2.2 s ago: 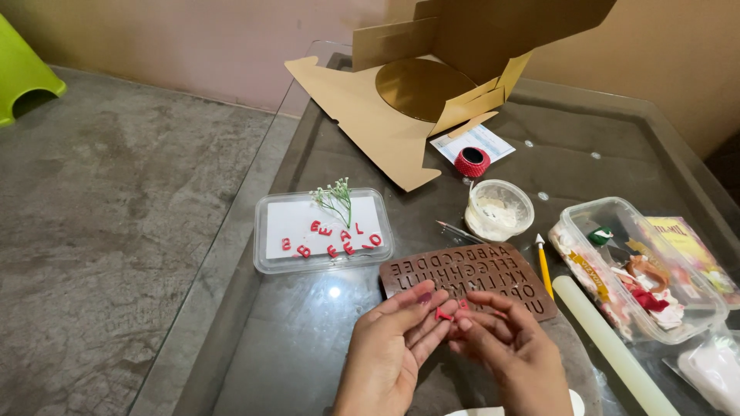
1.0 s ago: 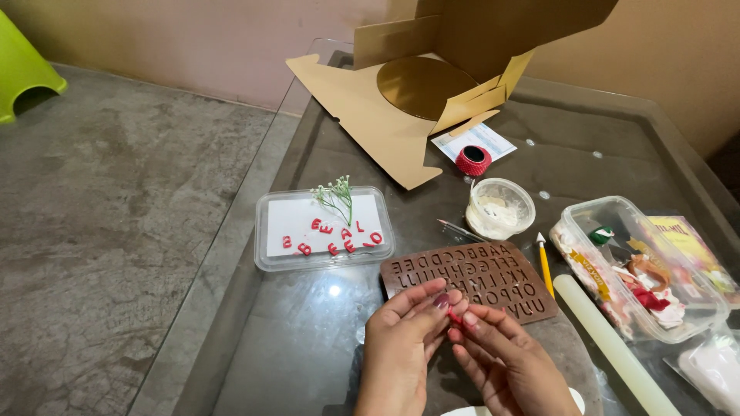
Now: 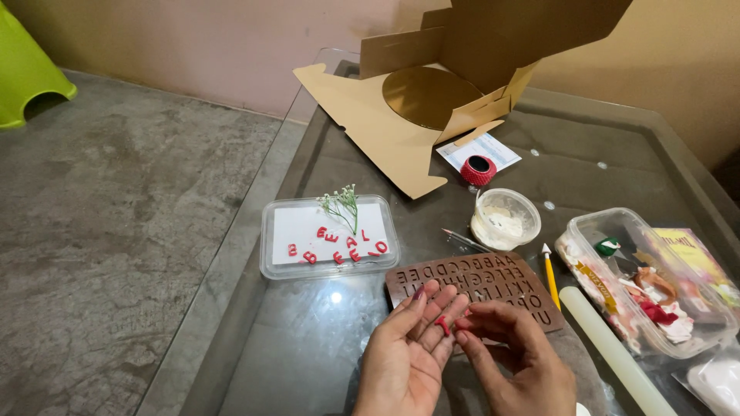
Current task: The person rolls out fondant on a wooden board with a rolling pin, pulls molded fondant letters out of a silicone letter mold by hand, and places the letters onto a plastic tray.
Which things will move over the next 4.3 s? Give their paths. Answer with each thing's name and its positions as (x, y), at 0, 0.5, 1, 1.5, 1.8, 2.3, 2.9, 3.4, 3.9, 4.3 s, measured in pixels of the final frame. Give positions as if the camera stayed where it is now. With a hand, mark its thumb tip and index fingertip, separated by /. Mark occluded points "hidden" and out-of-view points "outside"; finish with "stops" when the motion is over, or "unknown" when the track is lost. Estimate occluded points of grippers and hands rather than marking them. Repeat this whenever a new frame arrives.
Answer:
red fondant letter T: (443, 325) (444, 323) (426, 313) (324, 249) (293, 258) (294, 260) (288, 262) stops
left hand: (413, 293)/(432, 288) (418, 295)/(432, 287) (303, 244)/(318, 226) (233, 244)/(259, 215) (221, 250)/(250, 222) (235, 250)/(262, 223) (372, 279)/(366, 286) (423, 329)/(398, 304) (444, 343)/(422, 306) (441, 337)/(431, 314)
right hand: (465, 337)/(478, 305) (450, 334)/(470, 310) (443, 322)/(454, 296) (329, 247)/(344, 236) (300, 257)/(309, 242) (303, 259)/(307, 247) (443, 308)/(452, 286) (470, 359)/(474, 323) (455, 357)/(454, 308) (455, 353)/(454, 304)

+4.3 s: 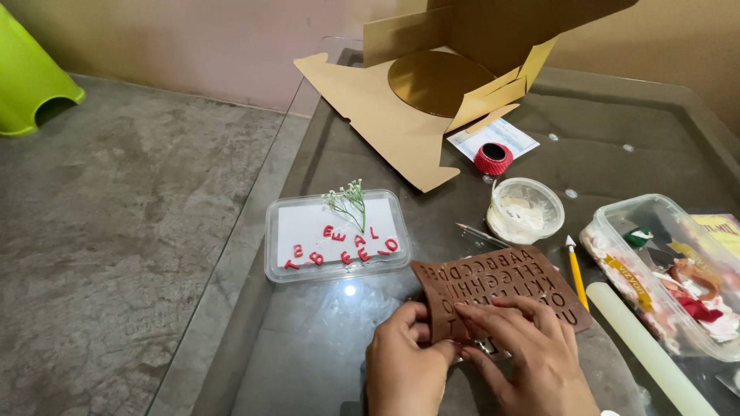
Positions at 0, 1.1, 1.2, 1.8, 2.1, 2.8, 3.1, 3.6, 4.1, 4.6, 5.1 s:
red fondant letter T: (459, 326) (475, 332) (470, 326) (458, 326) (455, 329) (458, 326) (456, 333) (461, 333) (462, 331) (467, 327) (465, 324)
left hand: (451, 340)/(440, 314) (446, 351)/(422, 306) (450, 346)/(420, 312) (446, 347)/(431, 327) (444, 349)/(424, 326) (441, 336)/(425, 316) (435, 338)/(420, 307) (435, 340)/(417, 314) (434, 344)/(418, 317) (451, 336)/(441, 334) (434, 304)/(446, 313)
right hand: (468, 355)/(464, 304) (475, 353)/(478, 311) (474, 352)/(479, 306) (464, 352)/(473, 309) (460, 352)/(471, 310) (457, 349)/(472, 305) (454, 351)/(473, 303) (456, 349)/(476, 299) (461, 344)/(476, 301) (476, 337)/(486, 308) (492, 327)/(486, 308)

